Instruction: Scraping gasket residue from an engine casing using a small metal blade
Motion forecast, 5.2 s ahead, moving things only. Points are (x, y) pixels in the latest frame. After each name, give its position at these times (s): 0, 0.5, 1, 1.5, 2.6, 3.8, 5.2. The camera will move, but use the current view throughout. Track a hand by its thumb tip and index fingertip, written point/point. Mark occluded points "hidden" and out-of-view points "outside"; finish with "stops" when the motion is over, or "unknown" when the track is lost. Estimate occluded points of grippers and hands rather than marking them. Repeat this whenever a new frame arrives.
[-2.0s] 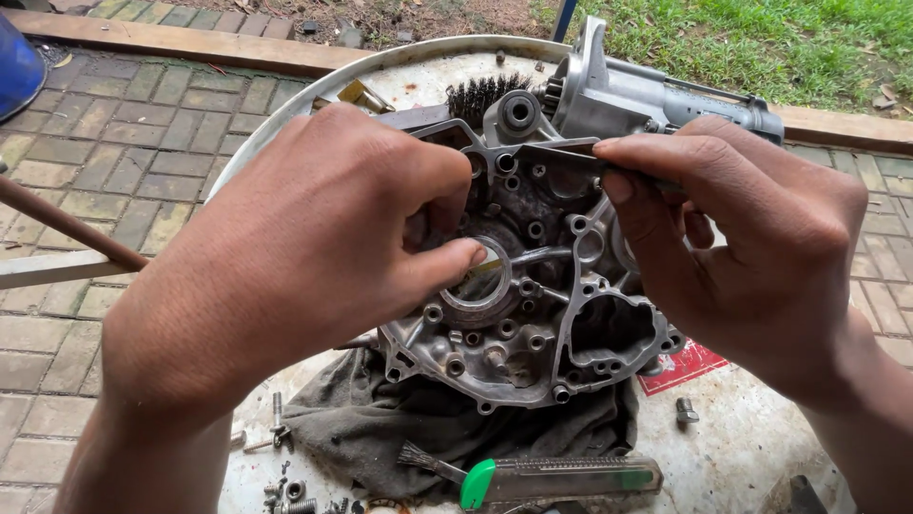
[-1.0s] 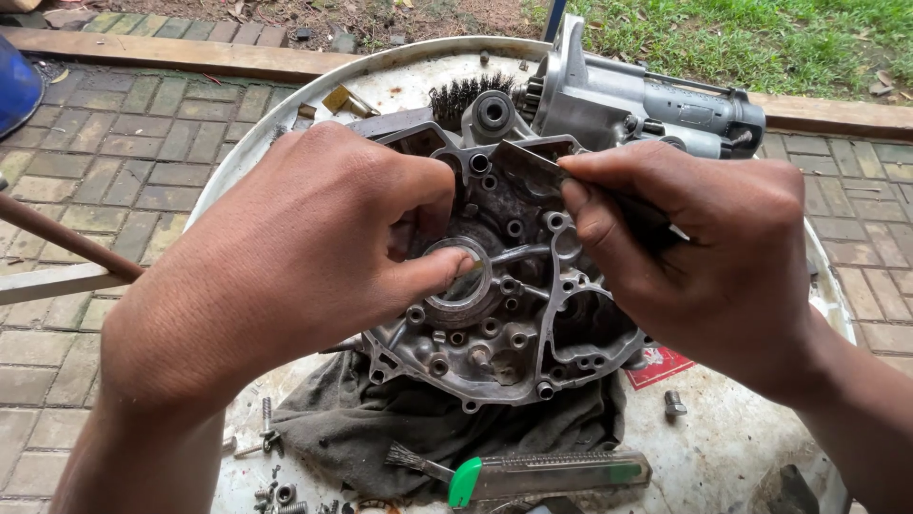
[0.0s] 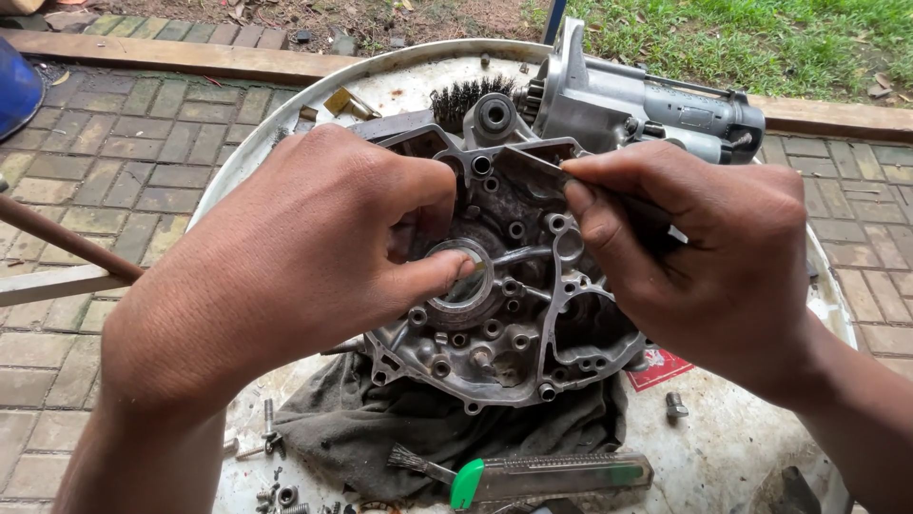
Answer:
aluminium engine casing half: (505, 260) (502, 261) (502, 262) (487, 264) (459, 262) (471, 259) (469, 256)
small flat metal blade: (551, 166) (542, 198) (495, 224) (485, 223) hidden (464, 358) (463, 349)
left hand: (456, 267)/(392, 253) (454, 246)/(376, 253) (394, 240)/(360, 259) (380, 215)/(377, 236) (378, 170)/(364, 186) (418, 248)/(385, 247) (411, 249)/(391, 252)
right hand: (574, 187)/(571, 185) (566, 211)/(563, 212) (523, 243)/(513, 222) (517, 246)/(506, 219) (444, 266)/(408, 242) (504, 371)/(474, 351) (506, 368)/(474, 339)

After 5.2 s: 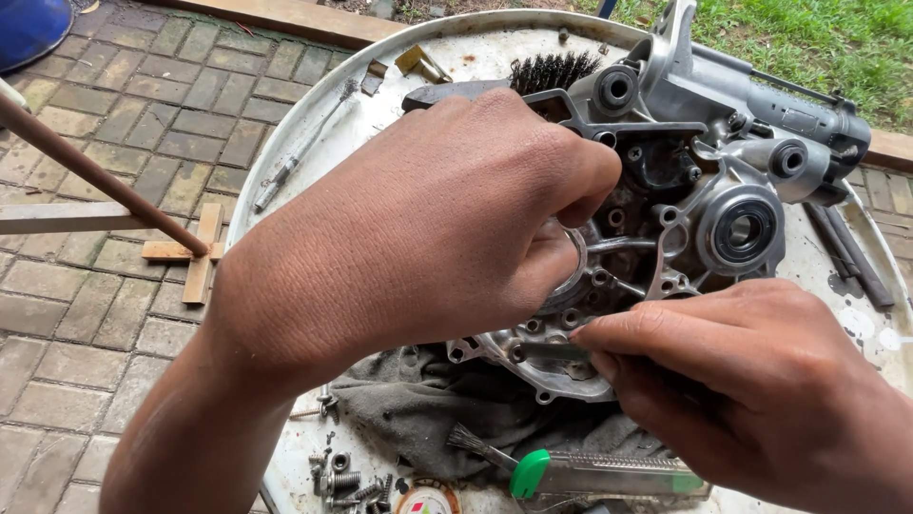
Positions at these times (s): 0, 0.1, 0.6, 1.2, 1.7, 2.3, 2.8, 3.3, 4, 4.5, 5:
small flat metal blade: (568, 348) (569, 345) (574, 348) (570, 347) (570, 354) (572, 359) (573, 359) (606, 369) (649, 383) (748, 414) (788, 394)
left hand: (532, 234)/(511, 234) (534, 234)/(512, 232) (531, 233)/(515, 226) (531, 231)/(517, 235) (531, 232)/(509, 236) (542, 243)/(518, 235) (541, 242)/(516, 238) (543, 243)/(519, 235) (584, 248)/(530, 235) (619, 327)/(569, 302) (587, 363)/(580, 331)
right hand: (617, 375)/(582, 339) (608, 372)/(585, 337) (608, 353)/(583, 339) (616, 365)/(580, 335) (632, 357)/(575, 334) (630, 366)/(583, 341) (647, 355)/(585, 344) (641, 363)/(607, 346) (690, 390)/(658, 369) (810, 451)/(773, 394) (814, 408)/(820, 379)

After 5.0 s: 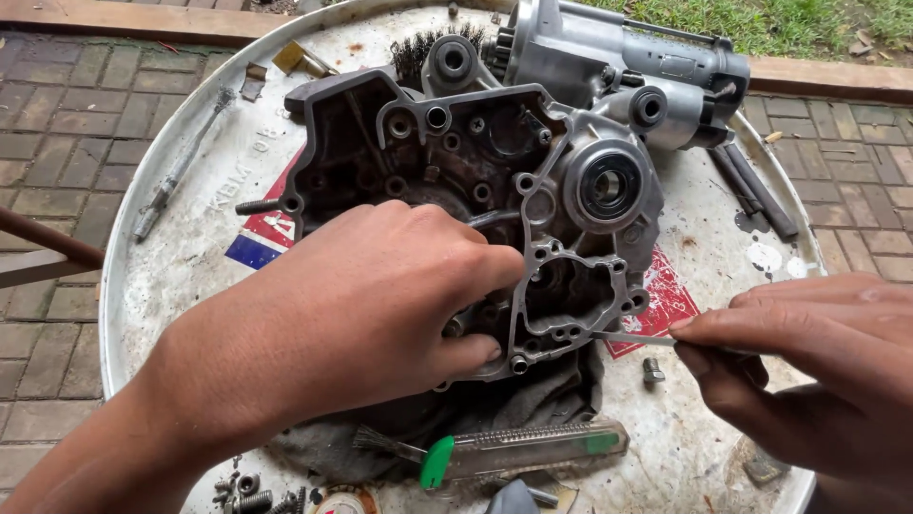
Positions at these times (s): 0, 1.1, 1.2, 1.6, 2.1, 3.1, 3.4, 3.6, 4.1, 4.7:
small flat metal blade: (653, 340) (617, 336) (612, 341) (625, 316) (589, 373) (601, 369) (608, 364) (630, 369) (733, 407) (570, 410)
left hand: (467, 340)/(457, 310) (481, 354)/(466, 317) (482, 356)/(474, 313) (478, 351)/(464, 312) (483, 355)/(471, 312) (480, 354)/(490, 303) (481, 350)/(484, 309) (516, 420)/(494, 327) (513, 334)/(470, 329) (496, 334)/(485, 303)
right hand: (677, 350)/(677, 321) (661, 348)/(641, 326) (639, 373)/(629, 336) (648, 322)/(633, 311) (622, 378)/(610, 362) (623, 369)/(605, 371) (623, 358)/(616, 373) (651, 367)/(635, 362) (690, 403)/(673, 374) (596, 428)/(586, 401)

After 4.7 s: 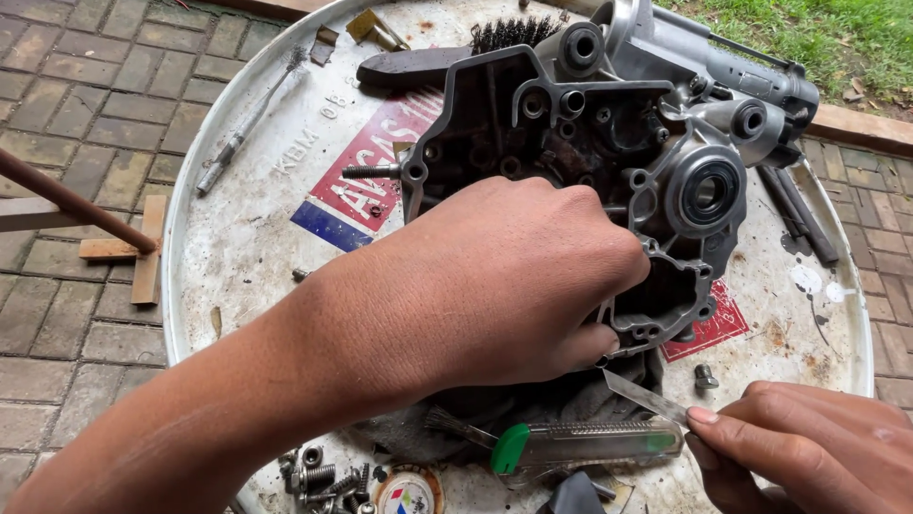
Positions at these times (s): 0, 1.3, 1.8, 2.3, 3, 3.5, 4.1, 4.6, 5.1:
small flat metal blade: (662, 405) (666, 387) (727, 354) (877, 193) (830, 190) (795, 231) (748, 271) (795, 241) (793, 327)
left hand: (594, 324)/(579, 294) (600, 335)/(573, 303) (660, 340)/(622, 328) (693, 266)/(631, 256) (624, 307)/(564, 310) (617, 337)/(563, 318) (613, 345)/(565, 311) (617, 346)/(567, 320) (641, 321)/(585, 306)
right hand: (685, 426)/(686, 398) (692, 421)/(690, 403) (732, 393)/(745, 378) (869, 214)/(895, 191) (786, 186)/(736, 201) (760, 226)/(759, 253) (720, 300)/(719, 298) (758, 249)/(765, 264) (784, 356)/(755, 347)

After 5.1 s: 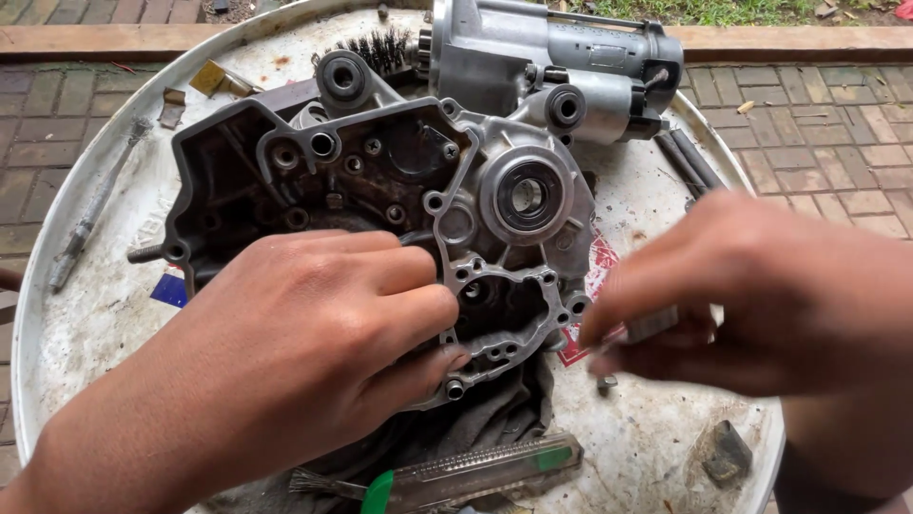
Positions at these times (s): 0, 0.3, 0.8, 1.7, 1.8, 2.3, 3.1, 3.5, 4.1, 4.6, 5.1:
aluminium engine casing half: (388, 236) (388, 237) (379, 256) (458, 250) (489, 283) outside (333, 334) (328, 299) (319, 252) (332, 230) (317, 226)
small flat metal blade: (638, 328) (555, 417) (515, 412) stops
left hand: (467, 356)/(395, 355) (464, 313)/(393, 317) (386, 221)/(302, 45) (388, 289)/(220, 132) (360, 363)/(204, 179) (618, 176)/outside (415, 32)/outside (345, 76)/(353, 32) (325, 117)/(297, 84) (317, 121)/(318, 96) (226, 14)/(242, 35)
right hand: (603, 374)/(588, 363) (541, 434)/(581, 426) (599, 181)/(624, 30) (573, 319)/(711, 0) (631, 332)/outside outside/(880, 207) unknown

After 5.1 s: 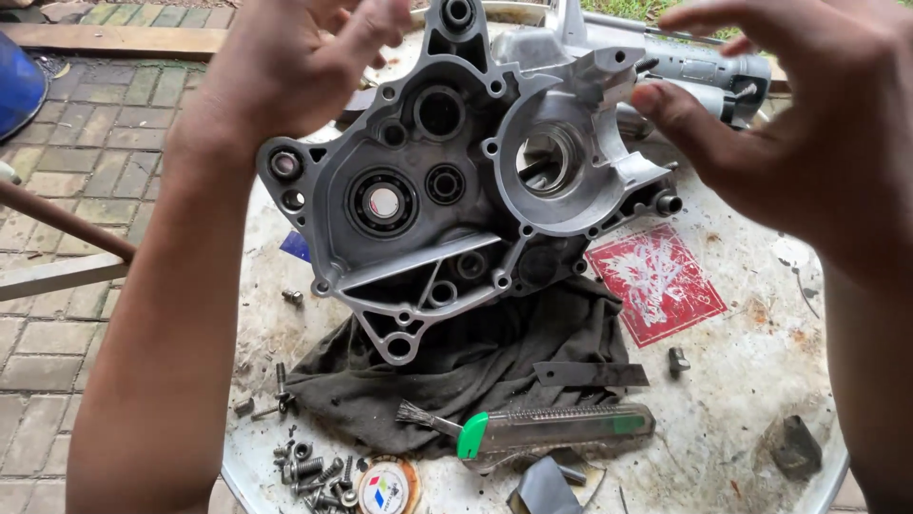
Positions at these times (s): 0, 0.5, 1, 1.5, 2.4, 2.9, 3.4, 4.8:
small flat metal blade: (591, 374) (560, 369) (562, 371) (711, 199) (622, 213) (582, 231) (621, 248) (590, 231)
left hand: (403, 11)/(402, 29) (445, 54)/(413, 37) (511, 87)/(469, 12) (583, 185)/(546, 127) (548, 167)/(563, 117) (527, 171)/(517, 137) (538, 175)/(503, 143) (520, 182)/(485, 168)
right hand: (635, 89)/(666, 41) (586, 424)/(609, 391) (595, 393)/(601, 364) (752, 244)/(793, 206) (617, 227)/(604, 206) (576, 241)/(565, 224) (552, 259)/(570, 220) (561, 245)/(563, 217)

